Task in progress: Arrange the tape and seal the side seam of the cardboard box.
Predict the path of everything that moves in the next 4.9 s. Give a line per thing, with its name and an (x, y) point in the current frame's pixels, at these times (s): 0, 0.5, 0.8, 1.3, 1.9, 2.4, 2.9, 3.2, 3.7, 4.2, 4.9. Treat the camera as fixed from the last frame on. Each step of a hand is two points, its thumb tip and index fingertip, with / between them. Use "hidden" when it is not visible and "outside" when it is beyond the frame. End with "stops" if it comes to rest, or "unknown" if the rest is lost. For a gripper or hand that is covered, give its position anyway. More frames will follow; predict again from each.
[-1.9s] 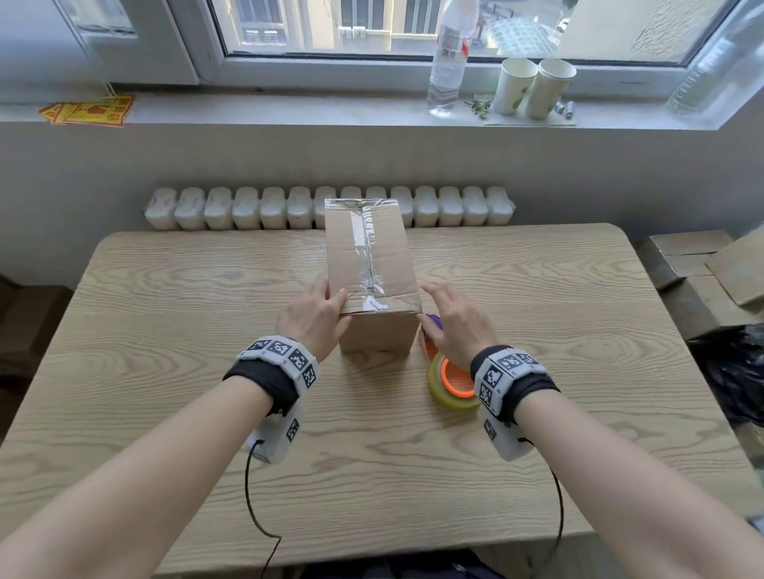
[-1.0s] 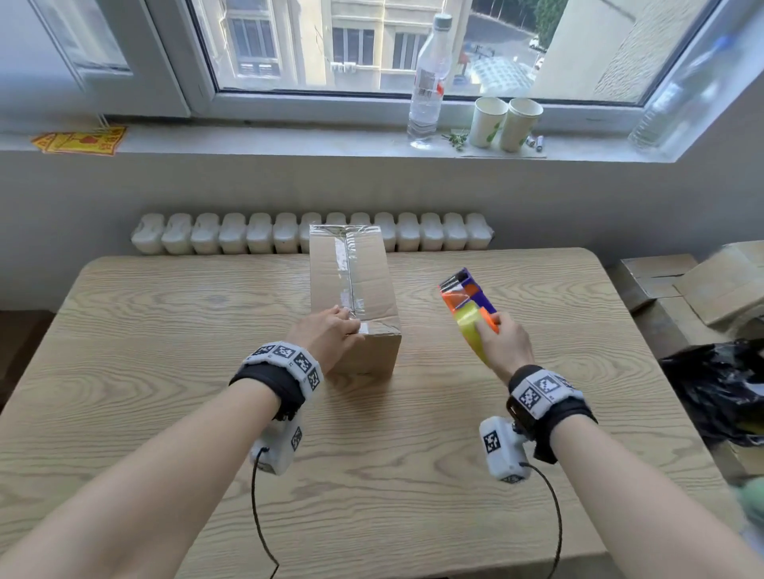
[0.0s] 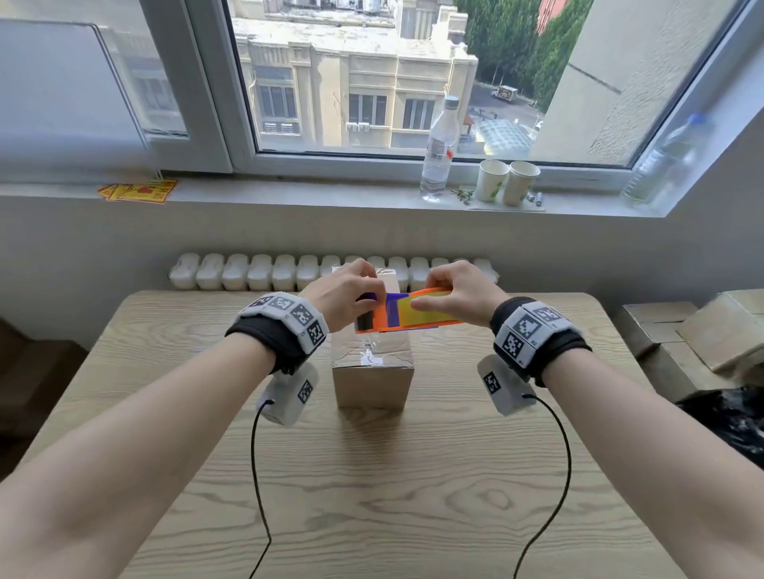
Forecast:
orange and purple tape dispenser: (412, 310) (431, 306) (435, 303) (483, 320) (460, 374) (456, 373) (454, 374) (458, 378) (465, 383) (499, 391) (532, 388)
left hand: (379, 305)/(381, 304) (372, 306)/(383, 290) (364, 295)/(364, 299) (341, 306)/(338, 307) (338, 358)/(329, 363) (345, 361)/(326, 369) (342, 358)/(331, 342) (371, 375)/(382, 340) (417, 388)/(424, 354) (408, 390)/(421, 357) (422, 397)/(426, 358)
right hand: (410, 302)/(430, 303) (422, 287)/(441, 293) (433, 288)/(448, 295) (463, 295)/(492, 306) (429, 348)/(460, 354) (427, 350)/(460, 352) (428, 349)/(464, 346) (431, 346)/(469, 347) (455, 353)/(458, 361) (478, 368)/(499, 383) (514, 359)/(543, 371)

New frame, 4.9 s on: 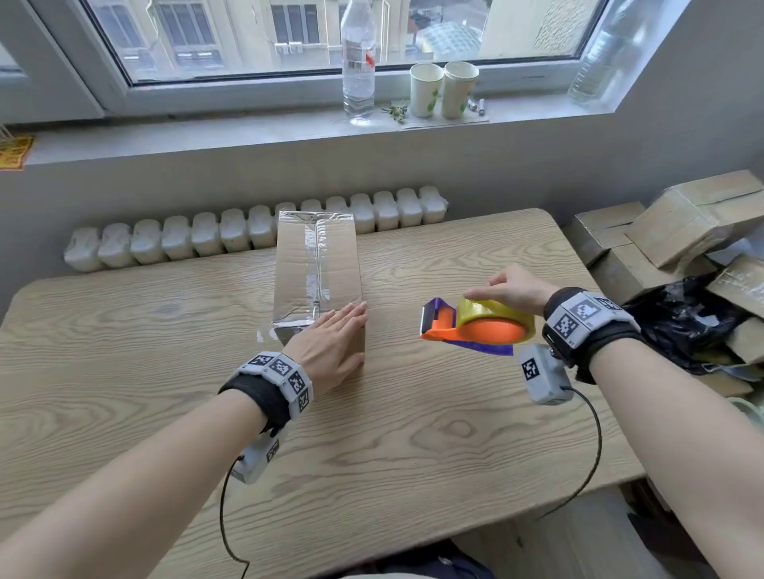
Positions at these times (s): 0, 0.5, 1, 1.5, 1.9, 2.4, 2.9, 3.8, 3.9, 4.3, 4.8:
orange and purple tape dispenser: (477, 325) (446, 323) (433, 314) (429, 319) (437, 297) (402, 349) (389, 365) (372, 389) stops
left hand: (368, 351)/(369, 308) (365, 351)/(370, 304) (367, 355)/(374, 301) (366, 360)/(373, 302) (366, 363)/(368, 298) (293, 364)/(272, 316) (290, 361)/(273, 318) (281, 347)/(278, 319) (282, 338)/(280, 321) (279, 328)/(279, 328) (279, 325)/(281, 331)
right hand: (460, 294)/(490, 303) (441, 297)/(457, 308) (428, 287)/(461, 298) (429, 292)/(457, 308) (442, 265)/(459, 291) (405, 341)/(423, 356) (381, 389)/(405, 387) (367, 351)/(358, 312) (354, 334)/(352, 317) (343, 326)/(364, 330) (357, 331)/(357, 321)

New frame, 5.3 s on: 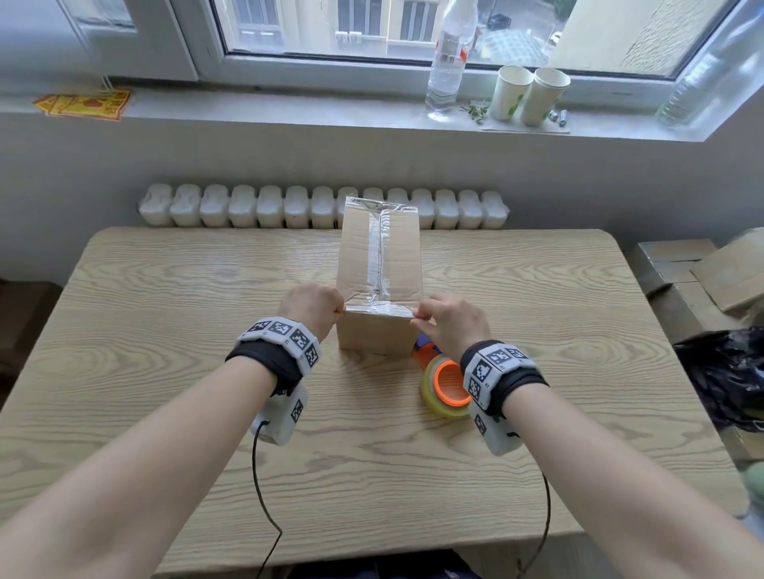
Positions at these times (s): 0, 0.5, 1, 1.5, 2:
taped cardboard box: (380, 275) (375, 277) (363, 293) (361, 298) (355, 287)
left hand: (343, 307)/(343, 305) (333, 303)/(333, 303) (305, 305)/(299, 282) (311, 318)/(301, 277) (296, 298)/(290, 295)
right hand: (415, 319)/(419, 315) (406, 344)/(364, 295) (332, 347)/(322, 303) (382, 311)/(377, 258) (406, 279)/(420, 249)

